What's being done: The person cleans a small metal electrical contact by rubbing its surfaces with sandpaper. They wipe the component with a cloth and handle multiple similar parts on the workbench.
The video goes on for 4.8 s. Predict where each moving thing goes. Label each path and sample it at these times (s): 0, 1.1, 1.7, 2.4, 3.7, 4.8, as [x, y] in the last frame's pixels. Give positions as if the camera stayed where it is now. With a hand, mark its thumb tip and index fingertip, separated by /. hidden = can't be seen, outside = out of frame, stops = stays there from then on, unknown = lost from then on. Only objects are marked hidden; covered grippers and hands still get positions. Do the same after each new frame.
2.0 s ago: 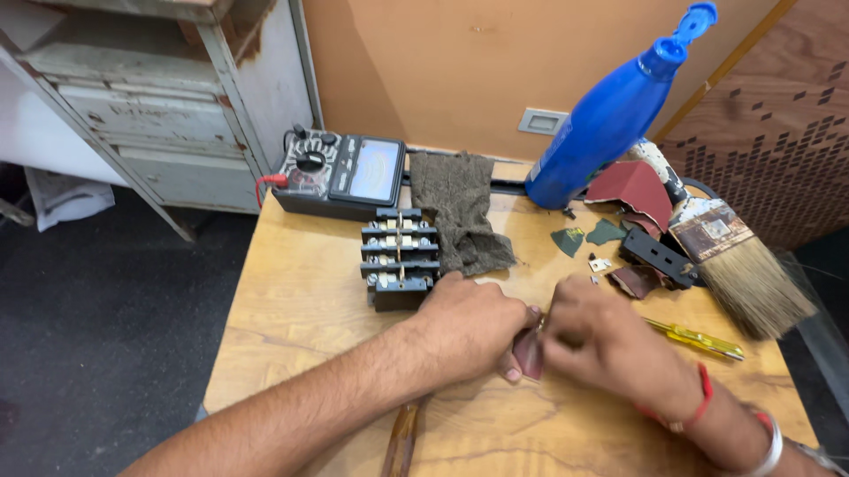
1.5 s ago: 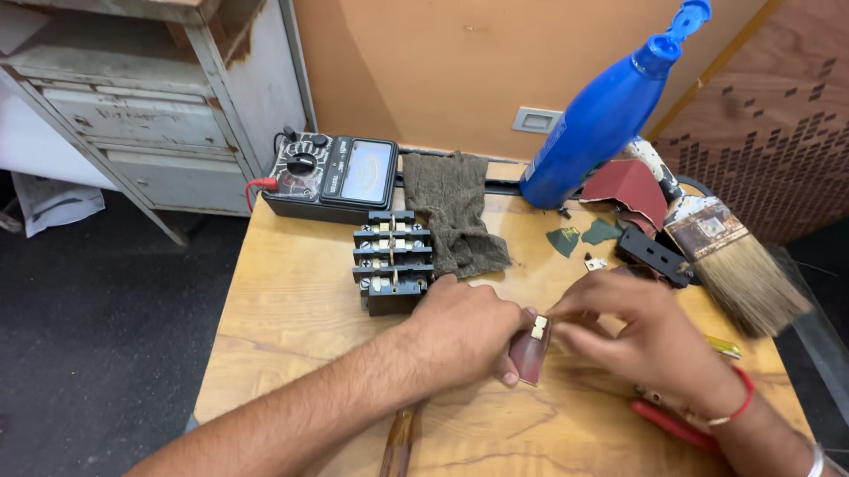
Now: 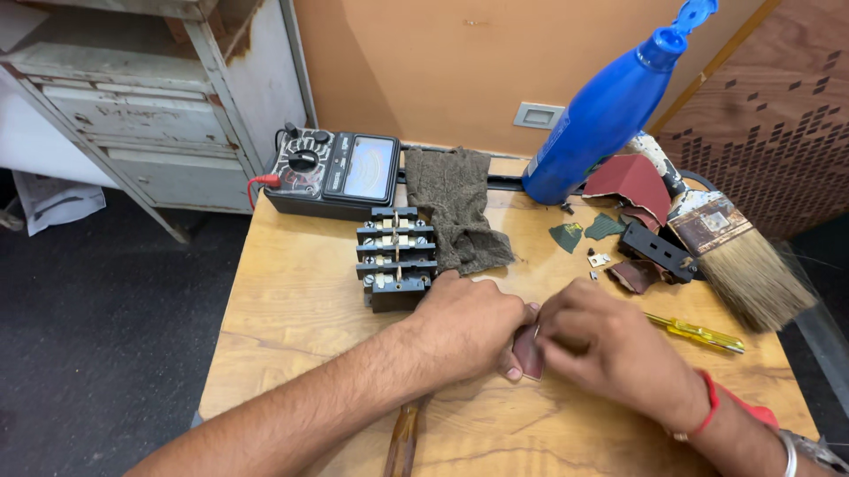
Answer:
small folded piece of maroon sandpaper: [528, 350] [522, 343] [525, 342] [534, 345] [557, 342] [632, 348]
small brass electrical contact: [536, 333] hidden hidden [546, 340] [539, 297] [613, 359]
left hand: [519, 381]/[514, 339] [516, 378]/[515, 331] [516, 380]/[516, 327] [518, 383]/[516, 332] [530, 308]/[522, 318] [598, 378]/[594, 361]
right hand: [543, 348]/[545, 341] [544, 374]/[544, 367] [538, 381]/[543, 373] [572, 327]/[589, 309] [556, 349]/[574, 329] [633, 355]/[648, 337]

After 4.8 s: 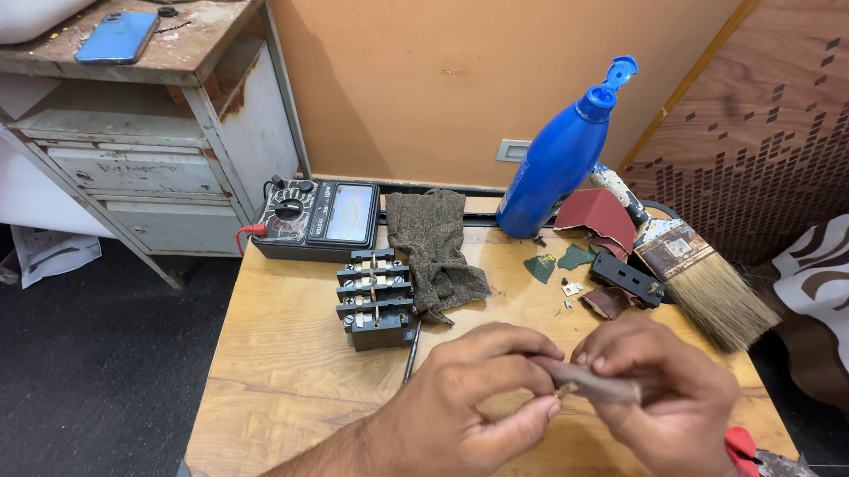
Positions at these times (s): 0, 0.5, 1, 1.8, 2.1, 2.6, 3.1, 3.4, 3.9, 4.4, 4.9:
small folded piece of maroon sandpaper: [586, 379] [564, 351] [566, 360] [570, 355] [554, 363] [548, 366] [540, 354] [543, 351] [603, 366] [577, 345] [582, 323]
small brass electrical contact: [564, 391] [534, 351] [538, 346] [520, 348] [533, 340] [531, 359] [537, 359] [541, 358] [548, 358] [513, 342] [512, 354]
left hand: [551, 410]/[548, 394] [529, 364]/[531, 371] [527, 360]/[535, 366] [515, 367]/[507, 381] [530, 365]/[534, 365] [522, 367]/[526, 368] [525, 382]/[529, 380] [527, 374]/[530, 379] [533, 376]/[529, 380] [499, 346]/[491, 368] [507, 399]/[500, 379]
right hand: [593, 385]/[605, 368] [570, 360]/[556, 332] [596, 366]/[546, 325] [583, 355]/[575, 317] [559, 353]/[552, 333] [552, 352]/[548, 331] [542, 343]/[550, 324] [546, 362]/[551, 348] [619, 345]/[607, 312] [590, 326]/[567, 294] [599, 291]/[567, 291]

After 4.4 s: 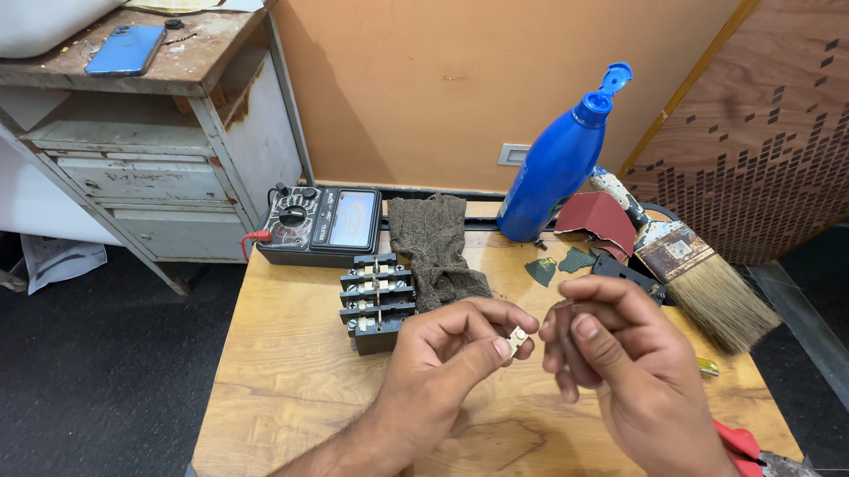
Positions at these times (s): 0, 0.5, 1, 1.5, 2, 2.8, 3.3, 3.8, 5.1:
small folded piece of maroon sandpaper: [578, 344] [583, 324] [561, 357] [545, 357] [522, 342] [550, 340] [550, 333] [611, 327] [590, 373]
small brass electrical contact: [515, 342] [515, 354] [514, 366] [514, 377] [514, 377] [514, 377] [514, 377] [513, 375] [579, 358]
left hand: [501, 346]/[494, 368] [511, 400]/[504, 380] [547, 352]/[534, 325] [536, 349]/[519, 342] [515, 326]/[510, 328] [521, 351]/[523, 321] [528, 347]/[528, 344] [518, 405]/[493, 380] [573, 367]/[574, 350]
right hand: [591, 326]/[568, 295] [600, 291]/[569, 292] [557, 316]/[543, 318] [559, 311]/[542, 320] [538, 352]/[528, 317] [546, 349]/[550, 317] [573, 350]/[554, 319] [622, 310]/[598, 309] [604, 362]/[595, 320]

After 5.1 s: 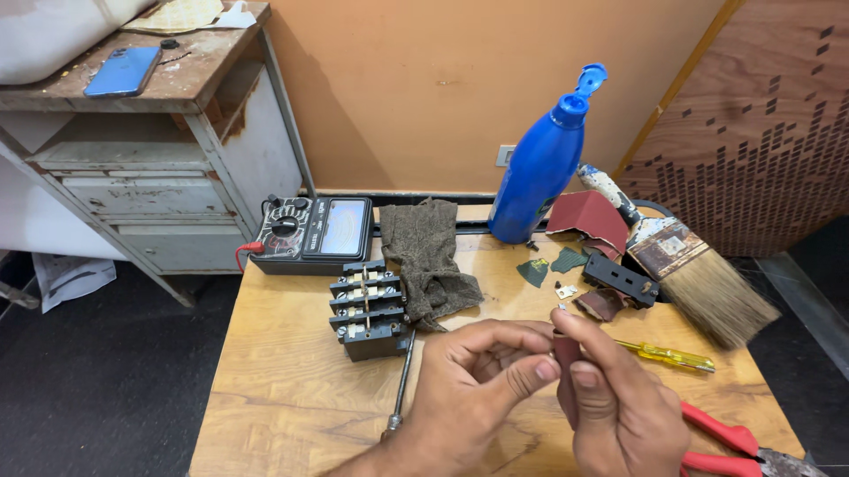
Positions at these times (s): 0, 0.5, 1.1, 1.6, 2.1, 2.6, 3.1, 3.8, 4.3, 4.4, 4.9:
small folded piece of maroon sandpaper: [568, 374] [551, 356] [541, 350] [534, 366] [524, 362] [516, 360] hidden hidden [573, 316] [591, 305] [515, 352]
small brass electrical contact: [553, 359] [543, 358] [528, 345] hidden hidden hidden hidden hidden [518, 335] [501, 320] [503, 323]
left hand: [549, 369]/[551, 351] [539, 369]/[540, 356] [520, 350]/[527, 337] [513, 347]/[522, 345] [512, 344]/[518, 339] [502, 338]/[508, 334] [503, 337]/[510, 336] [497, 335]/[504, 335] [498, 334]/[505, 332] [481, 324]/[491, 326] [492, 327]/[495, 328]
right hand: [580, 363]/[572, 320] [560, 338]/[555, 296] [551, 342]/[564, 323] [541, 350]/[548, 341] [534, 347]/[550, 338] [520, 343]/[535, 333] [517, 344]/[528, 336] [511, 346]/[518, 339] [578, 288]/[583, 268] [613, 289]/[611, 246] [524, 333]/[522, 309]

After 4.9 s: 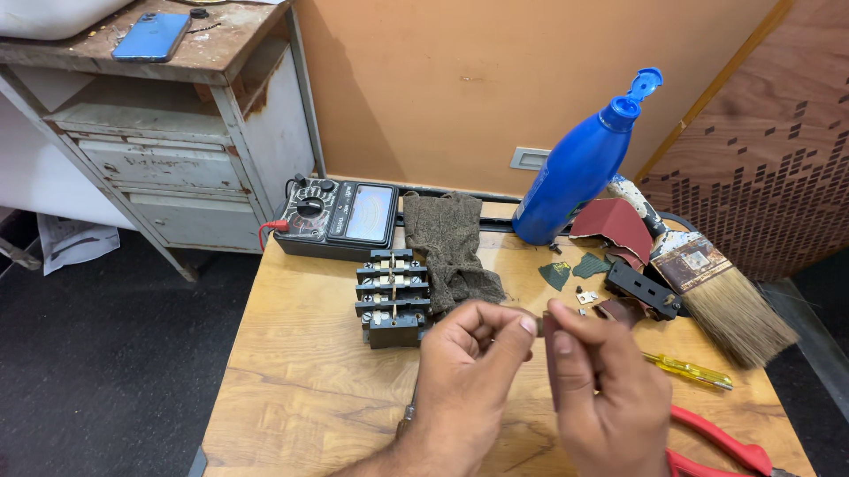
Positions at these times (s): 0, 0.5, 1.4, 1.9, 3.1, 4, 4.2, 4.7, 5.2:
small folded piece of maroon sandpaper: [550, 355] [556, 338] hidden hidden hidden hidden hidden hidden hidden
left hand: [527, 328]/[529, 329] [540, 347]/[538, 344] [527, 350]/[524, 356] [536, 364]/[536, 366] [527, 341]/[522, 348] [518, 347]/[518, 352] [522, 342]/[521, 343] [529, 344]/[528, 342] [531, 350]/[531, 345]
right hand: [562, 337]/[561, 312] [566, 319]/[569, 298] [541, 334]/[540, 311] [561, 301]/[564, 283] [542, 344]/[539, 323] [539, 335]/[543, 314] [541, 338]/[542, 320] [543, 335]/[550, 324] [541, 342]/[550, 336]

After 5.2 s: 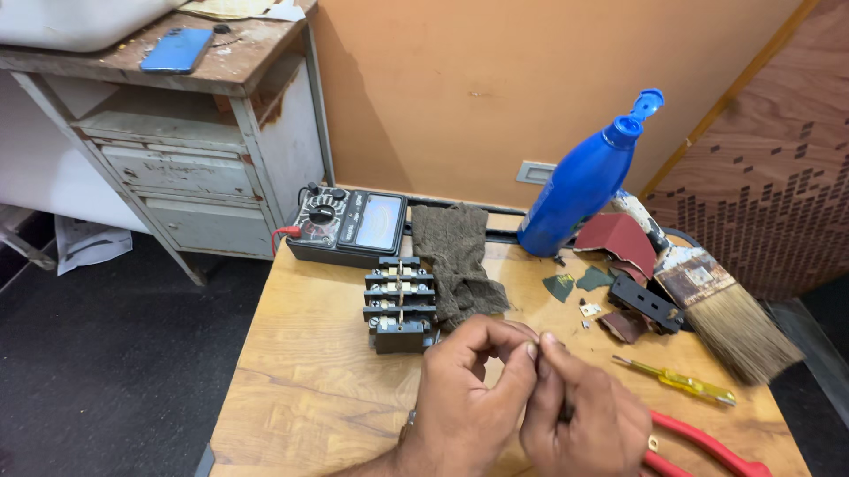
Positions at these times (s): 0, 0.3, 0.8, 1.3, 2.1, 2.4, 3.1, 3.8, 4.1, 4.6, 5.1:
small folded piece of maroon sandpaper: hidden hidden [633, 318] [558, 353] [553, 354] [539, 360] [545, 362] hidden hidden hidden [618, 339]
small brass electrical contact: hidden hidden [544, 339] [541, 344] [541, 334] [528, 332] [541, 346] [555, 345] [549, 344] [552, 339] [549, 347]
left hand: [532, 352]/[531, 347] [531, 356]/[529, 351] [527, 342]/[528, 341] [532, 353]/[526, 348] [534, 348]/[541, 337] [517, 327]/[526, 321] [534, 354]/[538, 346] [543, 356]/[546, 349] [539, 355]/[545, 348] [541, 350]/[549, 348] [529, 339]/[537, 340]
right hand: [541, 343]/[550, 337] [557, 339]/[568, 327] [648, 287]/[636, 270] [568, 335]/[580, 294] [561, 336]/[564, 307] [552, 346]/[552, 319] [558, 341]/[568, 319] [563, 347]/[574, 332] [561, 348]/[568, 332] [559, 346]/[567, 331] [631, 306]/[619, 288]

